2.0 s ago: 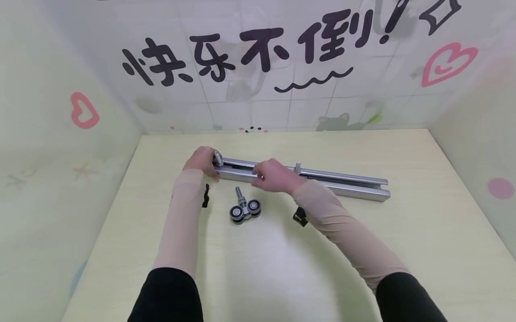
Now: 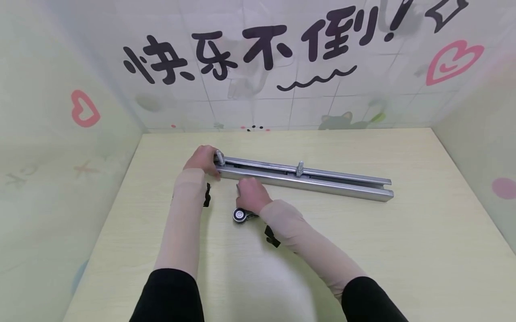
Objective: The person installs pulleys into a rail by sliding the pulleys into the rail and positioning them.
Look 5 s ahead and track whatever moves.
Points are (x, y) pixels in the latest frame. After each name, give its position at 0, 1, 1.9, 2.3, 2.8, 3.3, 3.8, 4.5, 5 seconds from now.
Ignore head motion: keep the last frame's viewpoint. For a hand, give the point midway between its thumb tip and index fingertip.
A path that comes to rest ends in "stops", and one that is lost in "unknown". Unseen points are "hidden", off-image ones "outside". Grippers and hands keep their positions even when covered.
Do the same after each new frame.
metal pulley with four wheels and a bolt: (244, 213) (244, 222) (245, 226) (246, 226) (258, 220) (286, 219) (307, 218) stops
right hand: (235, 199) (236, 206) (238, 222) (239, 221) (252, 215) (280, 214) (301, 213) stops

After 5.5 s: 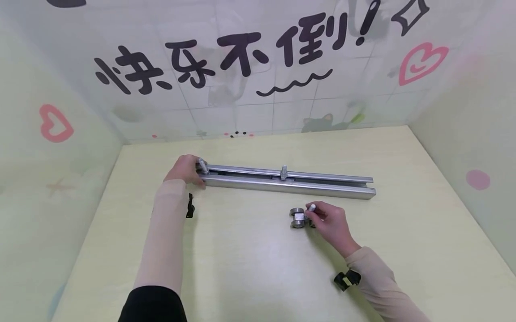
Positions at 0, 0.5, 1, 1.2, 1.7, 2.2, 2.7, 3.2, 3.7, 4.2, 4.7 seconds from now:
metal pulley with four wheels and a bolt: (304, 216) (339, 207) (369, 208) (380, 207) (396, 206) (394, 192) (387, 187) (382, 187) (377, 186) (371, 183) (367, 183)
right hand: (300, 210) (336, 201) (368, 200) (379, 199) (397, 197) (394, 185) (384, 179) (378, 178) (371, 177) (365, 176) (360, 177)

